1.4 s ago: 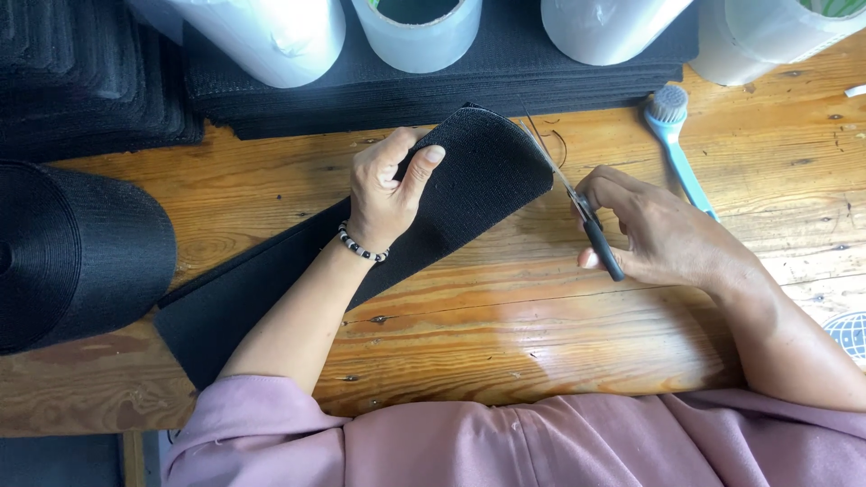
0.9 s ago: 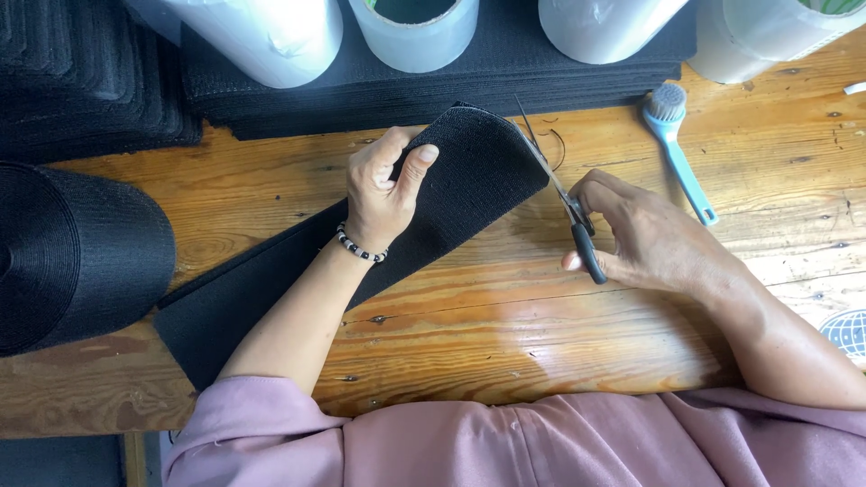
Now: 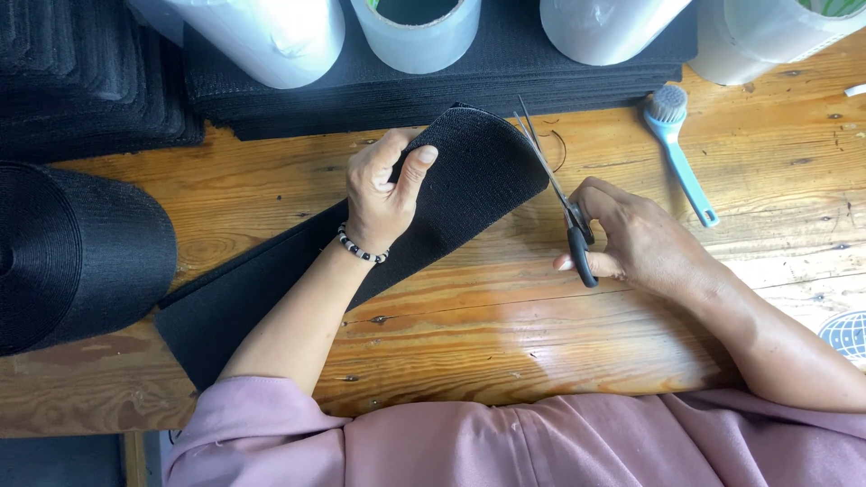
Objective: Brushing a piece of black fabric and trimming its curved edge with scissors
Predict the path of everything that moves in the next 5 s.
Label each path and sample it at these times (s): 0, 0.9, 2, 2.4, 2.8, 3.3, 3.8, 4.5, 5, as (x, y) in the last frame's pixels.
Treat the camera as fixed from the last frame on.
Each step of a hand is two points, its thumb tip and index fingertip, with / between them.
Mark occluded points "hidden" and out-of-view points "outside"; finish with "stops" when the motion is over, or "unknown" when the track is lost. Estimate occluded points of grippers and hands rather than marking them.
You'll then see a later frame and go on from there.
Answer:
black fabric strip: (363, 246) (367, 248) (383, 264) stops
black-handled scissors: (568, 208) (570, 198) (605, 190) (599, 194) (597, 195) (597, 196) (614, 183) (605, 198) (608, 199)
left hand: (427, 145)/(433, 141) (436, 150)/(435, 147) (501, 199)/(484, 206) (503, 201)/(491, 204) (502, 200)/(488, 207) (499, 201)/(495, 200) (499, 200)/(490, 206) (499, 199)/(495, 202) (499, 200)/(488, 208)
right hand: (554, 262)/(582, 230) (560, 246)/(583, 231) (618, 253)/(628, 201) (615, 257)/(628, 200) (608, 258)/(629, 210) (609, 258)/(629, 215) (624, 246)/(638, 219) (619, 261)/(636, 217) (625, 262)/(645, 225)

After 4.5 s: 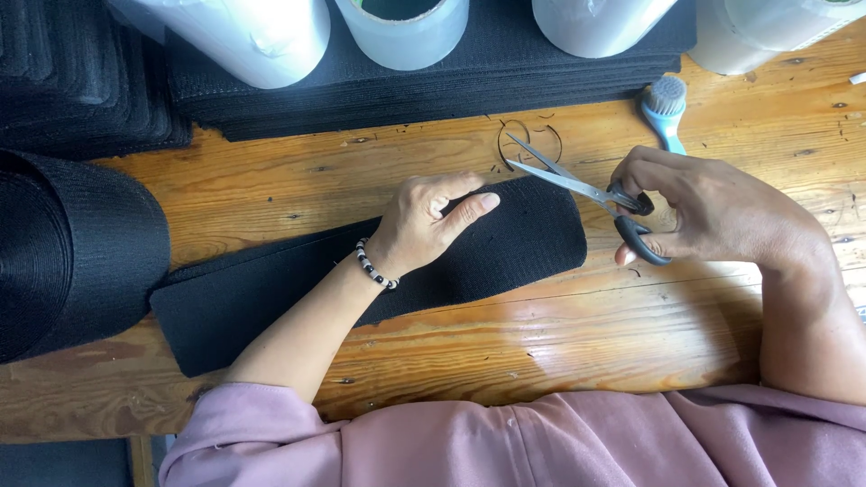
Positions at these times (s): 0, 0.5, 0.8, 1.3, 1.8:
black-handled scissors: (601, 198) (604, 199) (603, 199) (603, 202) (615, 164)
right hand: (615, 262)/(633, 217) (622, 264)/(642, 225) (627, 262)/(643, 227) (617, 262)/(641, 227) (630, 212)/(639, 200)

